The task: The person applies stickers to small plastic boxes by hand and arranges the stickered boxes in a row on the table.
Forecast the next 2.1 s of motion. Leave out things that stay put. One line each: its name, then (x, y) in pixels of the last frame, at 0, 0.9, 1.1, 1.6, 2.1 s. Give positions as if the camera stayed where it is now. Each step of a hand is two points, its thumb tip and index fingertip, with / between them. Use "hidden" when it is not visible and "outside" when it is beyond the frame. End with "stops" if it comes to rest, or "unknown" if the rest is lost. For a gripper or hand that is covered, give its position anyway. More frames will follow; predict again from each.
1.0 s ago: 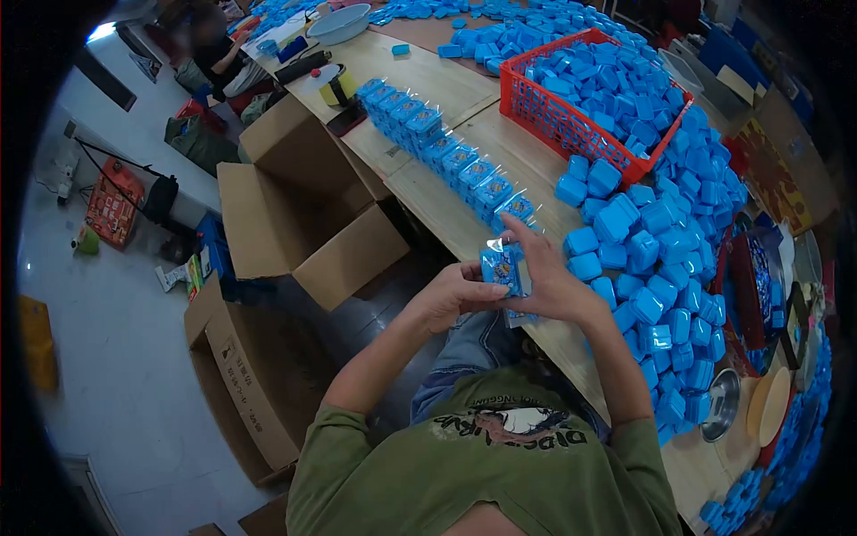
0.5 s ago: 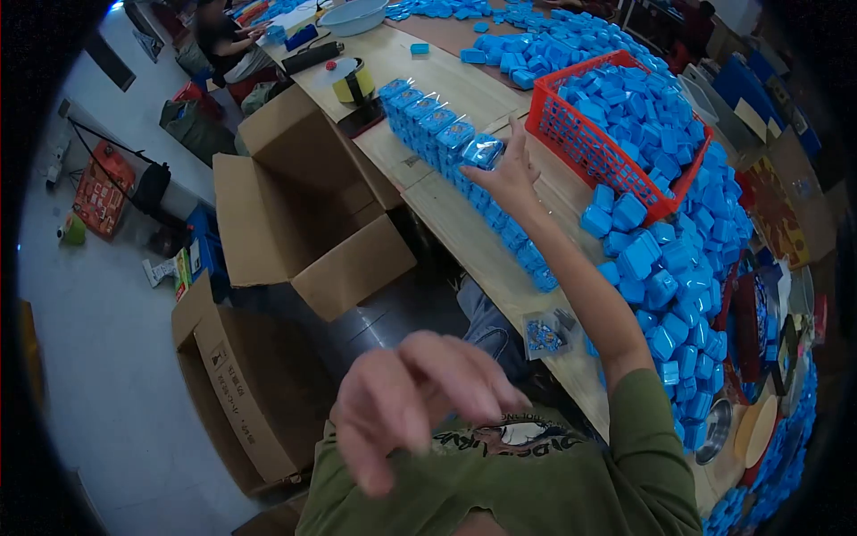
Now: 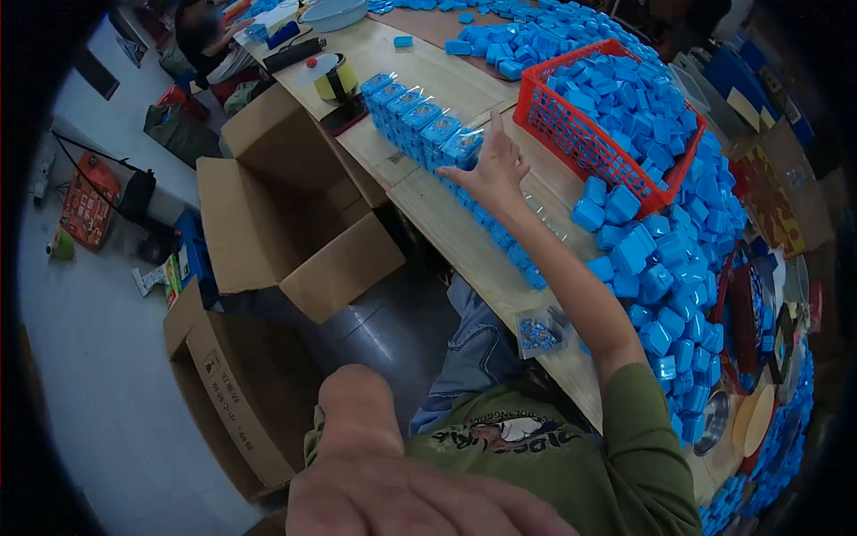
blue plastic box in clear printed wrapper: (462, 145) (508, 170) stops
small clear bag with printed label: (540, 332) (540, 332) (540, 332) (546, 329) (571, 339)
left hand: outside outside outside (532, 342)/(536, 315) (577, 329)/(571, 295)
right hand: (448, 170)/(502, 114) (549, 322)/(559, 301) (551, 316)/(557, 301) (563, 310)/(568, 311) (587, 321)/(592, 314)

